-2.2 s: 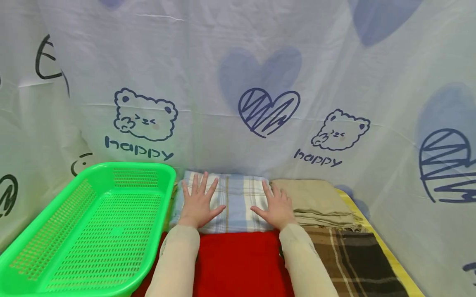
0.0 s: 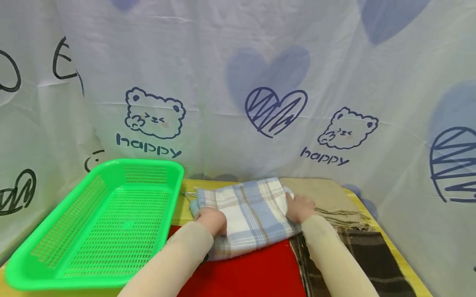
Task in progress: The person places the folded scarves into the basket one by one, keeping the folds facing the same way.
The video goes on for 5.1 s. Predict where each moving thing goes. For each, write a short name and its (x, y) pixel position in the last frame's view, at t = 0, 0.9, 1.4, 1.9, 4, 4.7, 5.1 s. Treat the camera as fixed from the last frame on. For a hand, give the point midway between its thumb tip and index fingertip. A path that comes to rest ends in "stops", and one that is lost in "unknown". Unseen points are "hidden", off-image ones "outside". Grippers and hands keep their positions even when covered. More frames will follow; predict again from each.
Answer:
blue and white plaid scarf: (245, 217) (244, 213) (245, 224) (250, 232) (249, 226) stops
right hand: (284, 197) (279, 201) (275, 193) (277, 213) (275, 198) (275, 206) (278, 205)

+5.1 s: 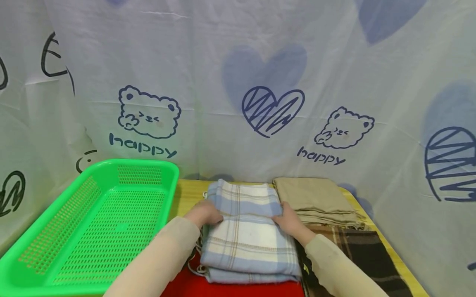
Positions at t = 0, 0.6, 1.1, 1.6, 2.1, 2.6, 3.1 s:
blue and white plaid scarf: (246, 229) (248, 230) (243, 235) (242, 232) (247, 200) (249, 196) (245, 189)
left hand: (217, 208) (247, 207) (248, 201) (243, 194) (243, 161) (241, 154) (229, 152)
right hand: (275, 206) (274, 196) (258, 200) (267, 198) (269, 197) (259, 193) unknown

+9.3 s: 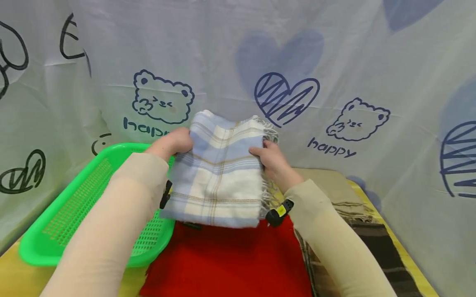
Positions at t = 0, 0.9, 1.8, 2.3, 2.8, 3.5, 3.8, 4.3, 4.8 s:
blue and white plaid scarf: (219, 169) (128, 162) (120, 190) (121, 201) (101, 200) (113, 203) stops
red scarf: (231, 260) (231, 260) (231, 260) (231, 260) (231, 260) (241, 249) (238, 240) (243, 224) (243, 219)
left hand: (192, 146) (90, 140) unknown
right hand: (253, 145) (160, 141) (156, 169) (166, 164) (212, 153) (253, 230) (254, 227) (254, 218) unknown

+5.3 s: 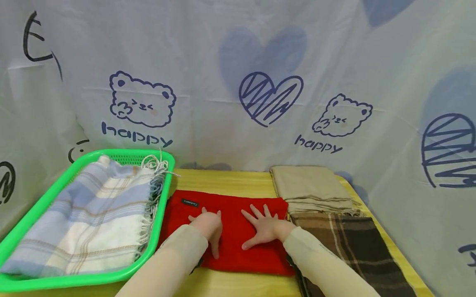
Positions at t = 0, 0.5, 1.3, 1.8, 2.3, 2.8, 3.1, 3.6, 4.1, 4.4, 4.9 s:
red scarf: (231, 232) (230, 227) (233, 221) (232, 221) (237, 222) (236, 220) (236, 222) (236, 225) (236, 224) (235, 225) (237, 213)
right hand: (241, 224) (240, 220) (238, 207) (243, 211) (244, 222) (239, 204) unknown

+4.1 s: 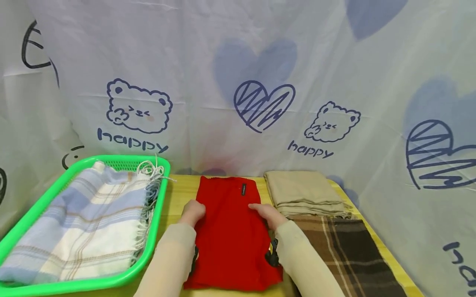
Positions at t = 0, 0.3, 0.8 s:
red scarf: (231, 229) (230, 229) (232, 217)
left hand: (201, 206) (201, 203) (204, 182)
right hand: (247, 206) (248, 203) (249, 185)

